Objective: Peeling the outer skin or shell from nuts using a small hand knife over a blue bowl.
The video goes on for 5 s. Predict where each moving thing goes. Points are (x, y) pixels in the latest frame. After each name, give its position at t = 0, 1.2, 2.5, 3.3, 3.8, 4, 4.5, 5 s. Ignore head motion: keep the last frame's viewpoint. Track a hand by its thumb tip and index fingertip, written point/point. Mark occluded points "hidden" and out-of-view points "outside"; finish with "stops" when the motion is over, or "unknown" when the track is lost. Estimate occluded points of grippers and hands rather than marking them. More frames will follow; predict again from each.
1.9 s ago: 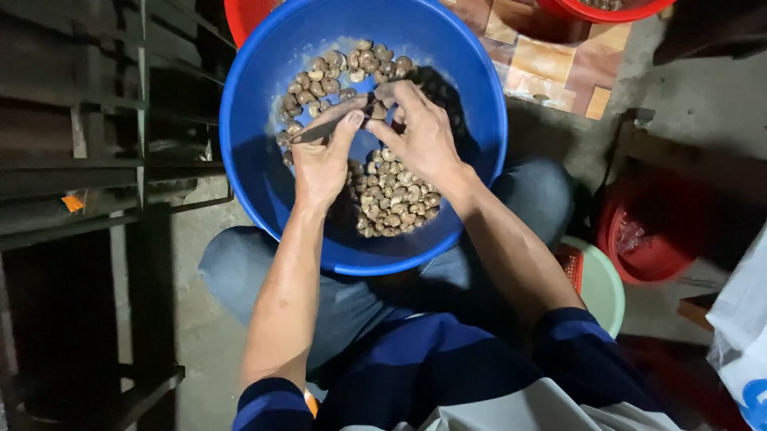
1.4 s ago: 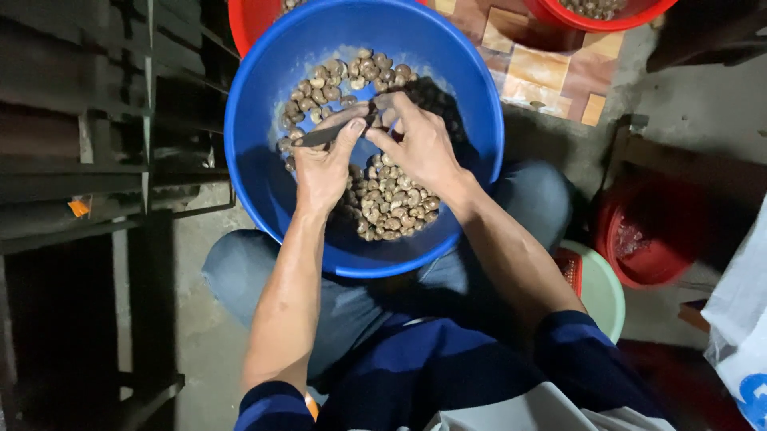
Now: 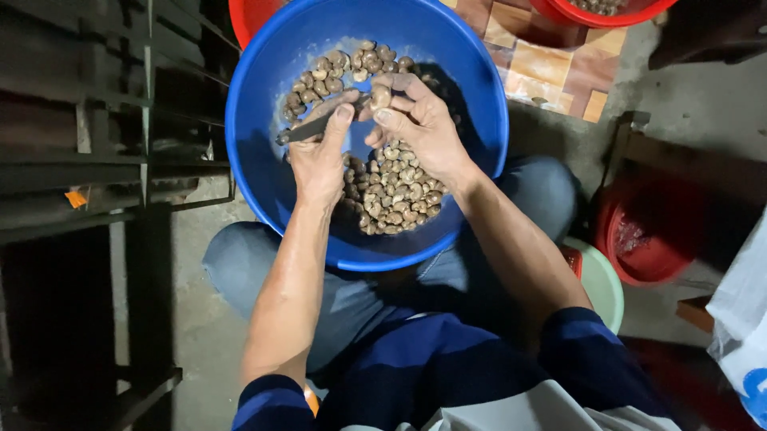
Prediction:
small dark knife: (314, 126) (217, 123) (215, 127) (344, 128) (344, 132) (342, 133) (332, 127) (327, 122)
brown cashew nut: hidden hidden hidden (380, 88) (383, 99) (386, 104) (380, 107) (387, 97)
left hand: (348, 109)/(353, 98) (251, 105)/(251, 84) (243, 105)/(244, 82) (372, 118)/(377, 100) (372, 123)/(382, 106) (374, 123)/(384, 107) (363, 114)/(373, 100) (356, 115)/(364, 96)
right hand: (377, 116)/(374, 84) (549, 271)/(557, 260) (336, 172)/(323, 157) (393, 100)/(377, 82) (390, 116)/(379, 78) (387, 121)/(380, 87) (385, 125)/(379, 90) (387, 114)/(384, 80)

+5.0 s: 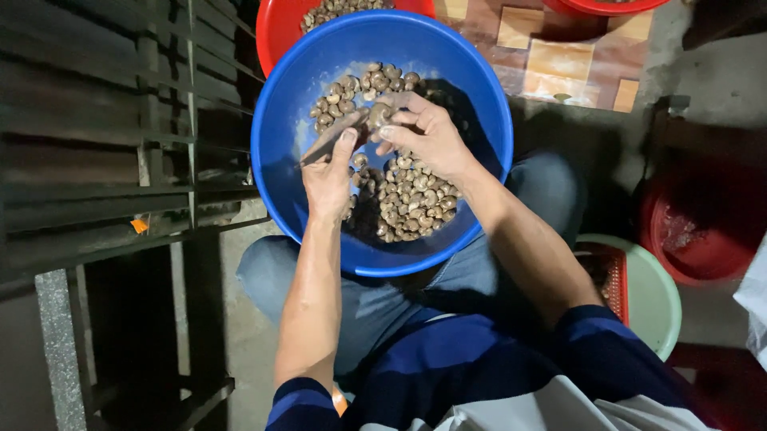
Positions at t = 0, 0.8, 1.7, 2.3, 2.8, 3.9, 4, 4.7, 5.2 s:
small dark knife: (328, 144) (333, 145) (335, 149) (334, 153) (326, 148) (229, 166) (235, 164) (265, 152) (281, 145)
left hand: (353, 134)/(360, 117) (359, 134)/(365, 120) (364, 138)/(369, 122) (359, 140)/(366, 123) (355, 135)/(360, 119) (256, 147)/(278, 155) (264, 143)/(274, 138) (289, 127)/(309, 135) (297, 132)/(308, 121)
right hand: (380, 131)/(376, 100) (376, 140)/(375, 109) (373, 139)/(367, 113) (379, 131)/(375, 100) (377, 136)/(369, 104) (618, 215)/(618, 221) (591, 255)/(598, 261) (448, 142)/(447, 114) (371, 174)/(376, 162)

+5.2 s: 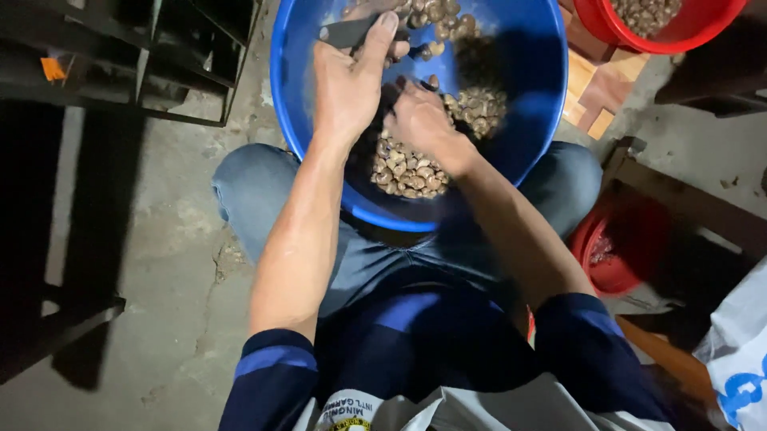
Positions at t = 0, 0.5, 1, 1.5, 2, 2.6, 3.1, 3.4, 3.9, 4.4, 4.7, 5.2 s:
small dark knife: (354, 31) (406, 53) (409, 58) (403, 56) (414, 65) (409, 61) (412, 66) (412, 65) (411, 62) (411, 62) (411, 64) (379, 46)
brown cashew nut: hidden (454, 44) (466, 51) (468, 49) (459, 62) (459, 61) (462, 60) (460, 59) (460, 55) (470, 42) (467, 43) hidden
left hand: (388, 23)/(397, 14) (442, 53)/(447, 37) (451, 60)/(460, 46) (445, 56)/(453, 42) (452, 66)/(459, 53) (450, 65)/(457, 52) (452, 64)/(460, 53) (450, 62)/(458, 50) (451, 60)/(459, 46) (453, 61)/(462, 45) (454, 60)/(463, 45) (418, 34)/(425, 21)
right hand: (392, 113)/(398, 101) (459, 52)/(452, 34) (457, 64)/(464, 30) (459, 67)/(467, 34) (449, 76)/(467, 48) (450, 73)/(467, 50) (450, 74)/(464, 39) (450, 74)/(465, 38) (450, 69)/(463, 35) (458, 64)/(462, 28) (459, 64)/(459, 25) (583, 70)/(604, 54)

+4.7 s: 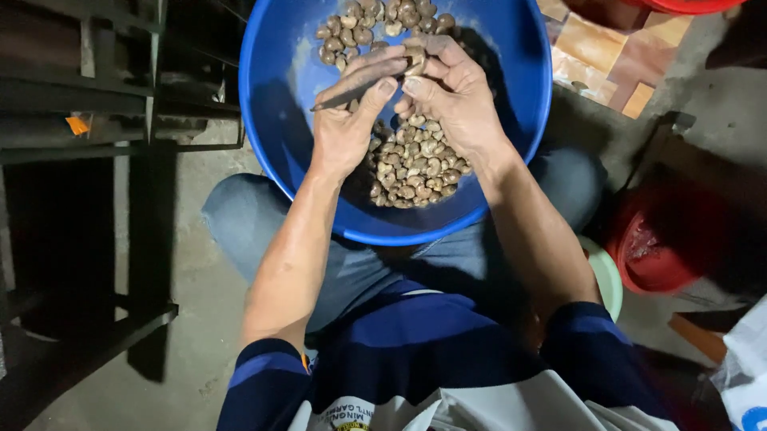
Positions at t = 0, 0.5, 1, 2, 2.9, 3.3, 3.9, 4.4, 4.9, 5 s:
small dark knife: (350, 93) (317, 80) hidden hidden (365, 96) (369, 100) (365, 97) stops
left hand: (392, 85)/(403, 66) (351, 64)/(361, 48) (326, 85)/(340, 82) unknown
right hand: (407, 84)/(407, 42) (550, 70)/(567, 52) (584, 271)/(594, 269) (378, 159)/(378, 150) (412, 96)/(415, 65) (422, 95)/(428, 53) (416, 99)/(421, 64) (417, 98)/(424, 62) (421, 94)/(418, 62) (426, 96)/(423, 61)

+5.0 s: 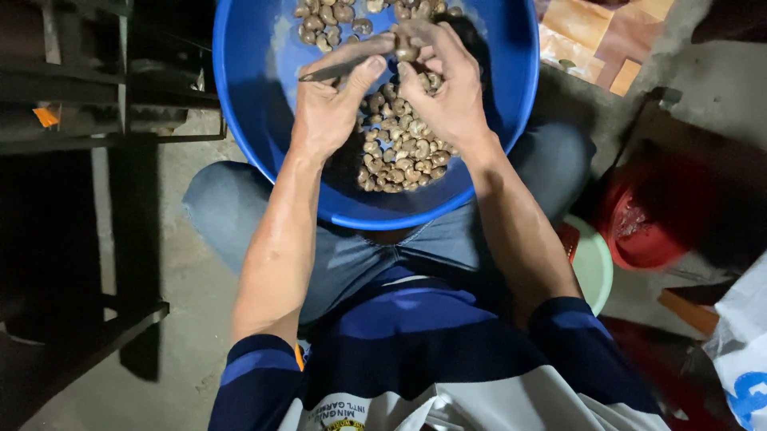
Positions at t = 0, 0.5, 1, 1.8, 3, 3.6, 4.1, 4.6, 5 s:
small dark knife: (336, 69) (346, 72) (342, 71) (344, 72) (276, 66) (272, 71) (295, 63) (316, 57) (334, 64)
left hand: (381, 66)/(389, 48) (387, 68)/(397, 53) (383, 65)/(391, 49) (386, 62)/(393, 43) (322, 42)/(337, 66) (309, 46)/(318, 60) (307, 37)/(314, 39) (356, 51)/(361, 31) (376, 57)/(389, 40)
right hand: (404, 67)/(399, 27) (406, 63)/(405, 26) (397, 69)/(400, 28) (403, 58)/(400, 25) (566, 229)/(571, 238) (644, 135)/(658, 117) (380, 105)/(382, 99) (395, 66)/(393, 50) (391, 66)/(397, 27)

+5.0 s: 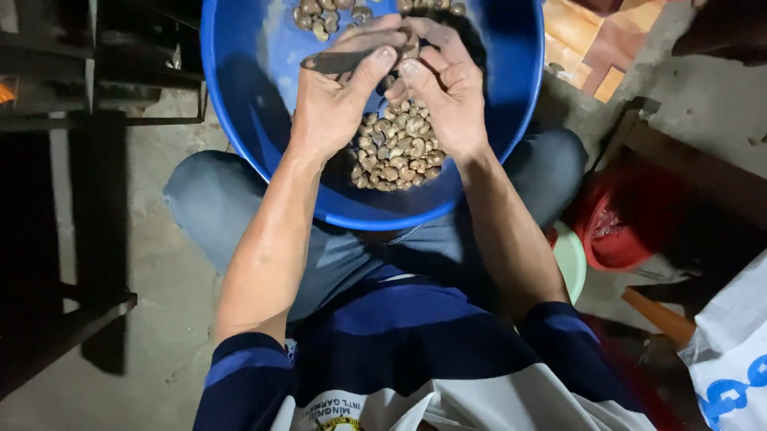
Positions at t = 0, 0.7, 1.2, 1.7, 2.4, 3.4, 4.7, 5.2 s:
small dark knife: (342, 61) (345, 64) (347, 67) (343, 66) (340, 63) (346, 68) (268, 46) (263, 50)
left hand: (388, 58)/(402, 40) (390, 58)/(401, 44) (392, 64)/(402, 47) (392, 66)/(402, 48) (387, 55)/(396, 38) (391, 59)/(401, 43) (324, 20)/(331, 4) (316, 28)/(321, 9)
right hand: (402, 67)/(409, 26) (396, 74)/(414, 35) (390, 77)/(412, 41) (401, 70)/(431, 37) (401, 68)/(433, 30) (399, 70)/(410, 20) (659, 112)/(651, 92) (533, 251)/(541, 237)

